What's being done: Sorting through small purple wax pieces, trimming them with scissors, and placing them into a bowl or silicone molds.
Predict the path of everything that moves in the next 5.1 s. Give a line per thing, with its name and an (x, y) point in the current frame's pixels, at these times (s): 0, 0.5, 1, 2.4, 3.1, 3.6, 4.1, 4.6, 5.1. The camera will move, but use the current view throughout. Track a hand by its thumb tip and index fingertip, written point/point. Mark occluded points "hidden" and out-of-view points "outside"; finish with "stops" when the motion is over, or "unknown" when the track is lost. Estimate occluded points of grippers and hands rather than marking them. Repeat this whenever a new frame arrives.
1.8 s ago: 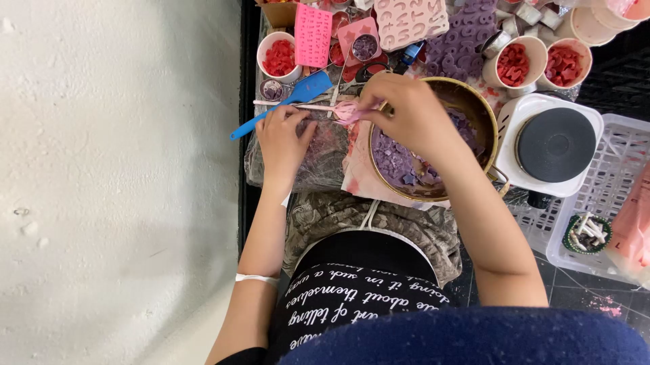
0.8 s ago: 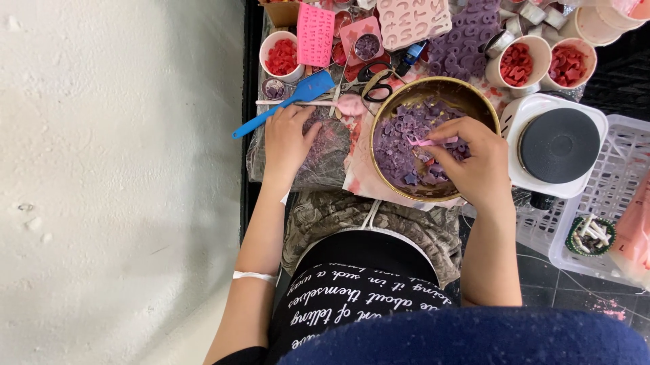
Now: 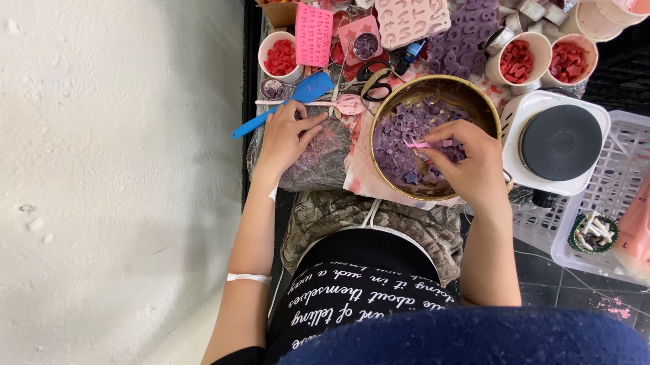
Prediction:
small pink tweezers: (430, 144) (428, 146) (451, 146) (430, 145) (433, 147) (434, 148) (431, 148) (429, 148) (423, 148)
left hand: (321, 130)/(324, 116) (326, 123)/(322, 118) (411, 158)/(405, 147) (331, 129)/(329, 122) (371, 144)/(382, 136) (343, 150)/(351, 145) (308, 147)/(317, 129) (324, 139)/(315, 129) (332, 139)/(326, 124)
right hand: (422, 151)/(432, 139) (420, 152)/(431, 141) (445, 150)/(457, 139) (425, 150)/(435, 139) (427, 152)/(433, 139) (428, 152)/(436, 140) (425, 152)/(433, 141) (422, 151)/(429, 140) (417, 154)/(426, 140)

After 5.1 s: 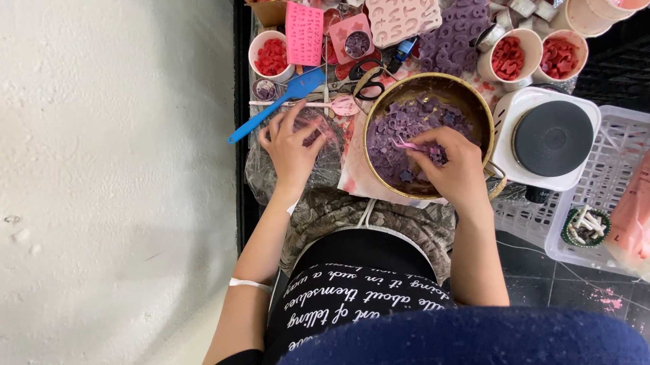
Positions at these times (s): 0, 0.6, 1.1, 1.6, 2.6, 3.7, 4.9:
left hand: (326, 140)/(320, 125) (329, 133)/(323, 123) (314, 139)/(310, 136) (305, 136)/(302, 130) (308, 147)/(299, 143) (351, 154)/(352, 151) (301, 154)/(296, 146)

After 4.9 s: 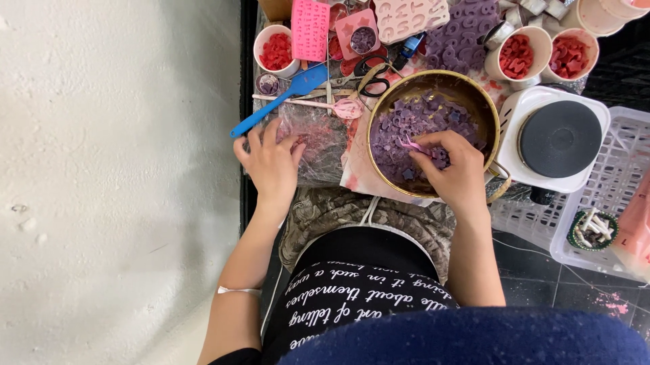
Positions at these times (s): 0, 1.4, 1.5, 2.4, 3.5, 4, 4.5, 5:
small pink tweezers: (420, 147) (305, 142) (305, 142) (434, 148) (309, 140) (293, 134) stops
left hand: (302, 149)/(296, 140) (282, 143)/(279, 144) (279, 141)/(277, 142) (330, 136)/(330, 122) (285, 148)/(271, 132) (283, 153)/(269, 131) stops
right hand: (413, 153)/(422, 140) (300, 146)/(301, 134) (301, 144)/(304, 136) (421, 141)/(432, 136) (314, 150)/(316, 138) (295, 138)/(301, 131) stops

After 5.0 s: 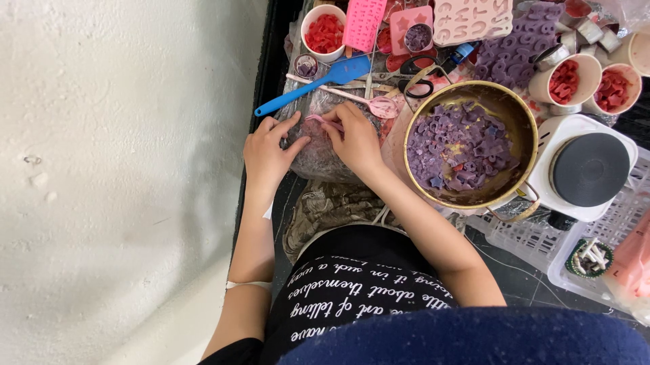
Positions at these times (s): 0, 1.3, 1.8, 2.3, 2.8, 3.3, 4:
left hand: (308, 140)/(298, 114) (298, 135)/(294, 134) (299, 135)/(295, 133) (300, 132)/(295, 129) (305, 126)/(300, 124) (304, 130)/(301, 127) (307, 122)/(301, 125)

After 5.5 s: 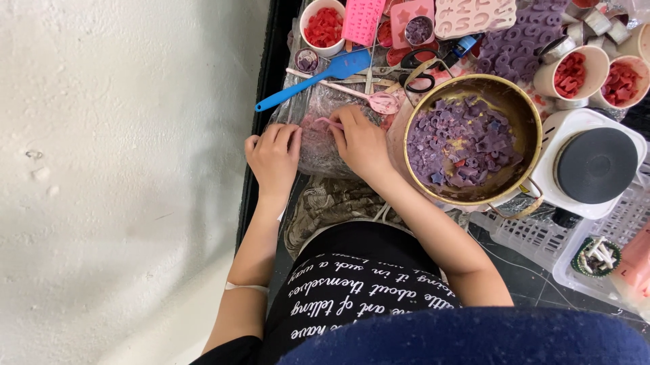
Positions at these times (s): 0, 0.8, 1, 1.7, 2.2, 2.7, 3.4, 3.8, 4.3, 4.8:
small pink tweezers: (330, 123) (312, 120) (305, 123) (303, 122) (297, 122) (299, 125) (475, 156) (482, 158) (472, 157) (471, 157)
left hand: (298, 129)/(294, 129) (297, 125)/(294, 122) (294, 124)/(290, 121) (295, 122)/(292, 117) (289, 117)/(286, 115) (289, 116)/(285, 114) (397, 138)/(408, 119) (337, 145)/(333, 139) (351, 139)/(344, 126) (342, 130)/(357, 117)
right hand: (332, 128)/(335, 120) (308, 125)/(309, 115) (306, 126)/(303, 118) (305, 126)/(305, 118) (301, 125)/(300, 116) (308, 131)/(311, 121) (463, 151)/(471, 141) (481, 150)/(480, 130) (466, 153)/(470, 135) (466, 152)/(466, 135)

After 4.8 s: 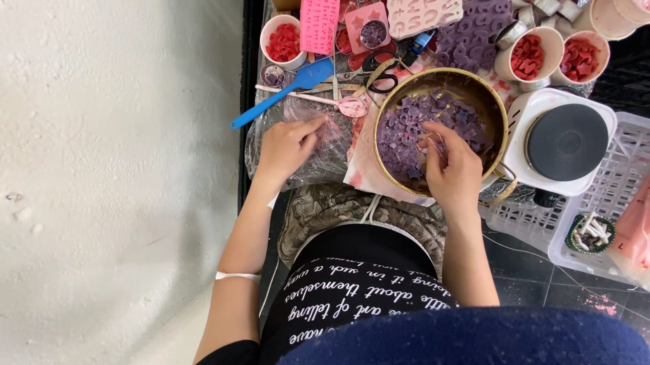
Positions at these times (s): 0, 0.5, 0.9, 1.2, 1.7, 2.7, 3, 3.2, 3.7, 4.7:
small pink tweezers: (437, 145) (434, 145) (434, 146) (432, 145) (431, 145) (430, 146) (432, 147) (445, 146) (451, 147) (445, 150)
left hand: (314, 134)/(326, 120) (326, 133)/(322, 118) (336, 136)/(329, 116) (334, 132)/(329, 116) (318, 130)/(315, 130) (325, 134)/(323, 128) (319, 126)/(315, 126) (386, 138)/(375, 140) (340, 135)/(340, 130) (322, 132)/(318, 131)
right hand: (431, 141)/(428, 125) (428, 141)/(426, 124) (426, 144)/(425, 126) (424, 144)/(423, 126) (419, 144)/(422, 127) (418, 145)/(421, 129) (420, 145)/(424, 129) (434, 138)/(439, 127) stops

